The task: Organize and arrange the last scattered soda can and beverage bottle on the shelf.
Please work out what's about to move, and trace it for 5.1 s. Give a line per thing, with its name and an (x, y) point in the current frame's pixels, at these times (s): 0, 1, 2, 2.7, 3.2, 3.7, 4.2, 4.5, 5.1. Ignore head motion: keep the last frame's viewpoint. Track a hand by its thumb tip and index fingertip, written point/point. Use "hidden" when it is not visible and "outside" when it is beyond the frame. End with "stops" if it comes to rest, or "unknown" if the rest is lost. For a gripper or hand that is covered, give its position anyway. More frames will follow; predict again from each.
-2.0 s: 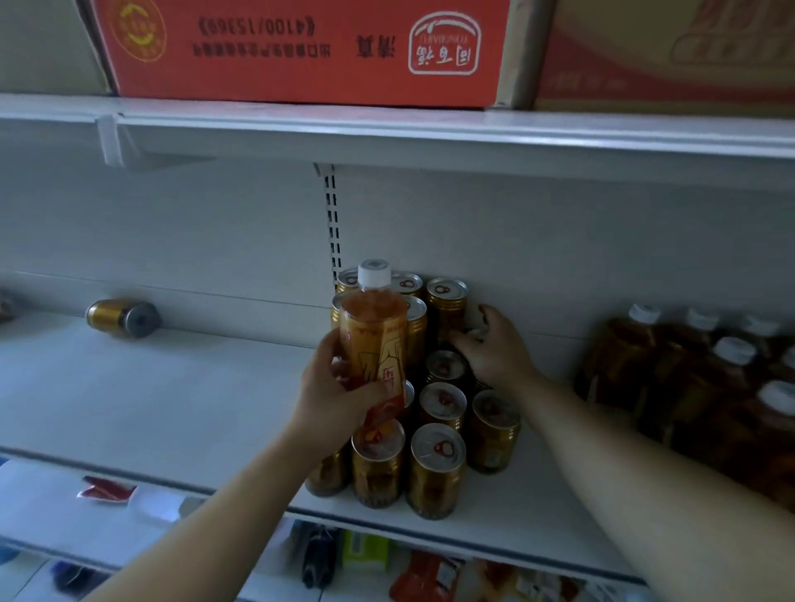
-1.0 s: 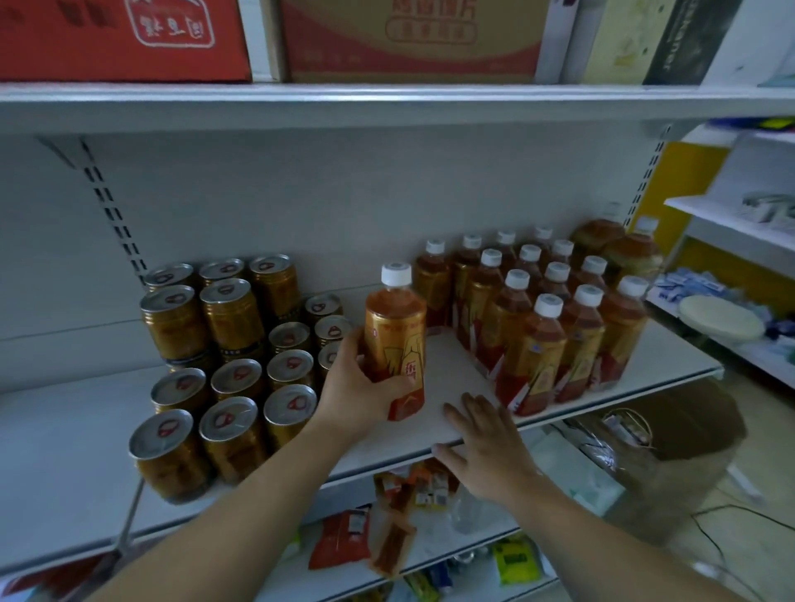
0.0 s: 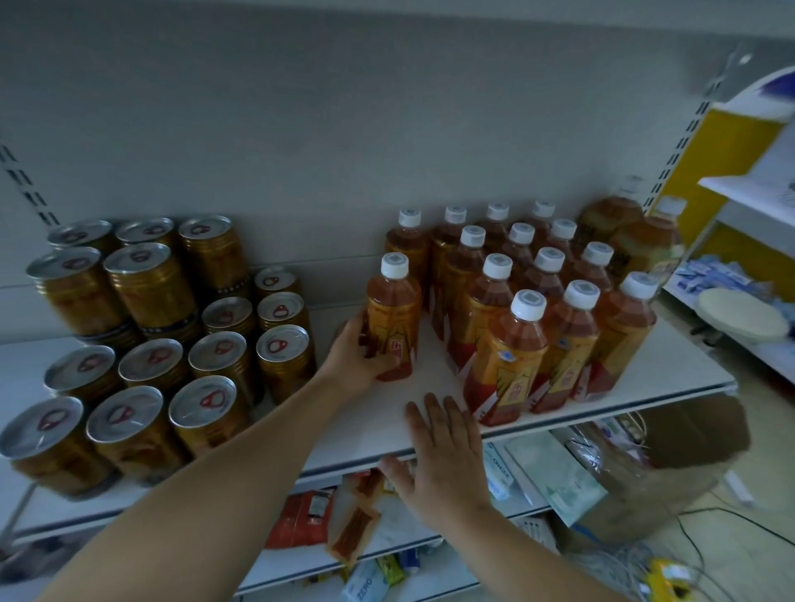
iced tea bottle with white cap: (394, 320) (419, 293) (426, 280) stops
left hand: (396, 355)/(375, 307) (425, 323)/(396, 279) (186, 412)/(184, 329) outside outside outside outside outside outside
right hand: (390, 442)/(417, 430) (387, 444)/(416, 424) (264, 352)/(308, 307) outside outside outside outside outside outside

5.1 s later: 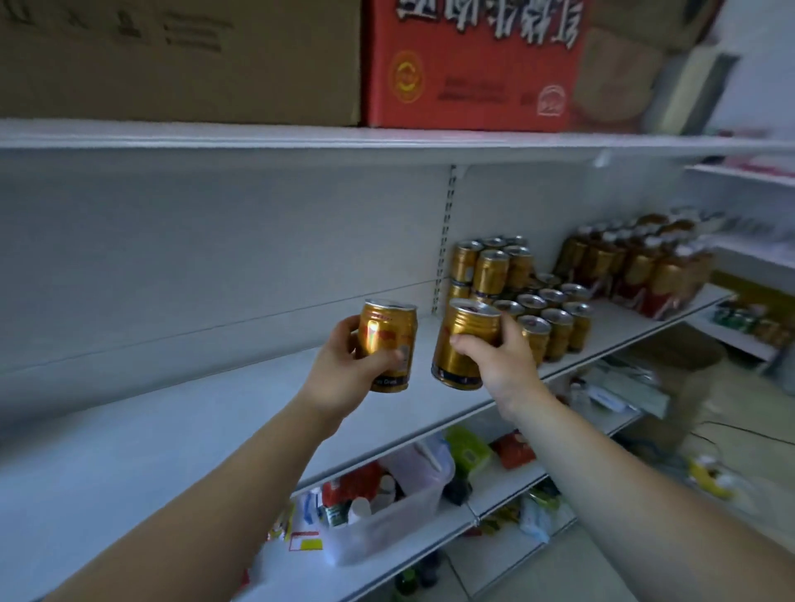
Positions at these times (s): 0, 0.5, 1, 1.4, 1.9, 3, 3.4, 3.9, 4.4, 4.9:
gold soda can: (466, 344) (724, 360) (633, 287) (580, 259) (548, 251) (545, 243) (548, 241) (553, 240) (581, 243) (620, 246)
gold soda can: (388, 345) (633, 336) (590, 267) (566, 268) (565, 267) (550, 258) (542, 259) (549, 257) (548, 265) (548, 265)
left hand: (403, 354)/(378, 319) (661, 348)/(626, 320) (607, 278)/(588, 256) (583, 281)/(563, 257) (577, 279)/(557, 256) (559, 270)/(532, 243) (548, 270)/(522, 241) (552, 263)/(524, 234) (557, 276)/(524, 249) (512, 463)/(444, 427)
right hand: (449, 336)/(464, 313) (722, 348)/(745, 327) (628, 278)/(634, 263) (573, 258)/(580, 244) (541, 260)/(538, 242) (530, 260)/(522, 242) (533, 257)/(520, 240) (535, 256)/(528, 242) (558, 238)/(543, 217) (477, 368)/(441, 327)

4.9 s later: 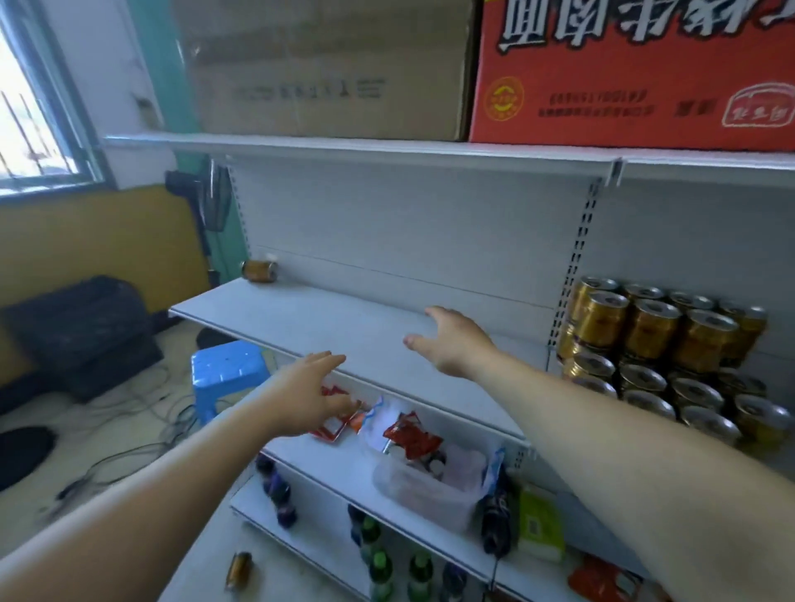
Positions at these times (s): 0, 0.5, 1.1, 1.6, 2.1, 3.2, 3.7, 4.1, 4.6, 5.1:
gold soda can: (258, 271) (258, 271) (258, 271) (258, 271) (254, 271) (190, 411) (246, 540) (259, 547) (233, 489) (237, 369)
gold soda can: (238, 571) (238, 571) (238, 571) (238, 571) (238, 571) (238, 571) (238, 571) (243, 558) (221, 483) (203, 357)
left hand: (357, 396)/(346, 348) (244, 343)/(234, 314) (228, 301)/(229, 287) (226, 299)/(230, 292) (221, 290)/(230, 287) (162, 440)/(179, 420) (223, 562)/(220, 543) (242, 572)/(239, 558) (218, 490)/(222, 467) (196, 353)/(220, 337)
right hand: (403, 335)/(428, 307) (289, 302)/(315, 286) (260, 279)/(286, 272) (244, 272)/(270, 264) (254, 280)/(265, 264) (177, 411)/(208, 389) (234, 541)/(260, 517) (249, 549)/(270, 525) (219, 490)/(248, 469) (225, 357)/(258, 343)

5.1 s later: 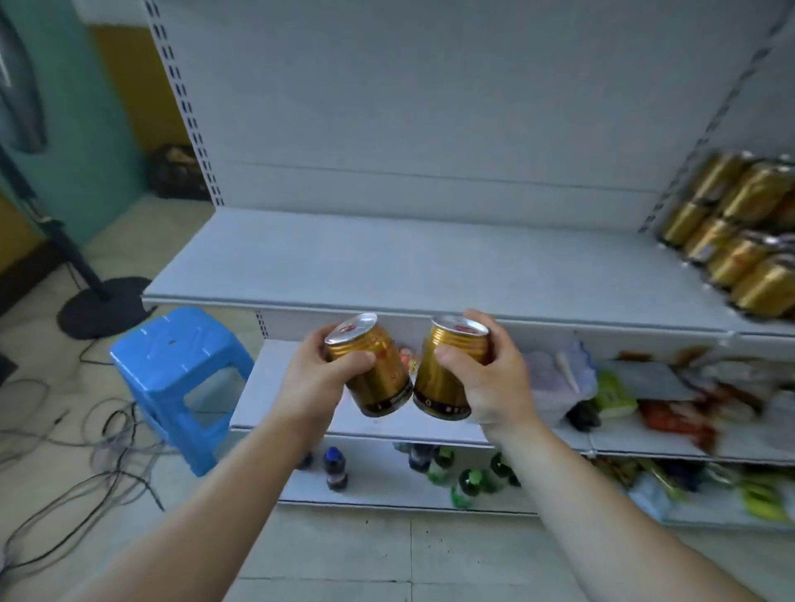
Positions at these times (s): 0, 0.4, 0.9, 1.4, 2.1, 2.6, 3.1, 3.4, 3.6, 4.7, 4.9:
gold soda can: (450, 366) (623, 272) outside outside outside outside outside outside outside outside outside
gold soda can: (369, 365) (518, 234) (757, 259) outside outside outside outside outside outside outside outside
left hand: (377, 364)/(361, 327) (510, 208)/(515, 191) (773, 283)/(760, 242) outside outside outside outside outside outside outside outside
right hand: (434, 356)/(455, 319) (644, 226)/(642, 228) outside outside outside outside outside outside outside outside outside

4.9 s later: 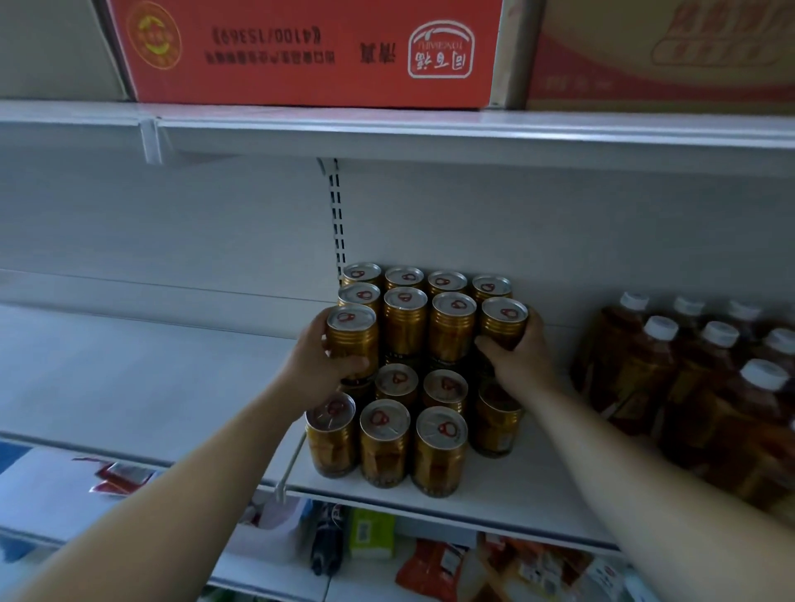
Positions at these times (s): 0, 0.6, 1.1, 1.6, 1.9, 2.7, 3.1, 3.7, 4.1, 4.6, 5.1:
left hand: (366, 365)/(351, 314) (367, 366)/(342, 311) (365, 367)/(340, 316) (348, 399)/(333, 364) (352, 406)/(342, 382) (553, 423)/(513, 358) outside/(736, 423) outside/(715, 422) (786, 544)/(700, 432) (782, 544)/(722, 450) outside/(705, 437)
right hand: (477, 335)/(510, 303) (474, 339)/(515, 308) (474, 343)/(516, 310) (482, 366)/(526, 348) (469, 387)/(511, 381) (659, 356)/(692, 311) outside outside outside outside outside

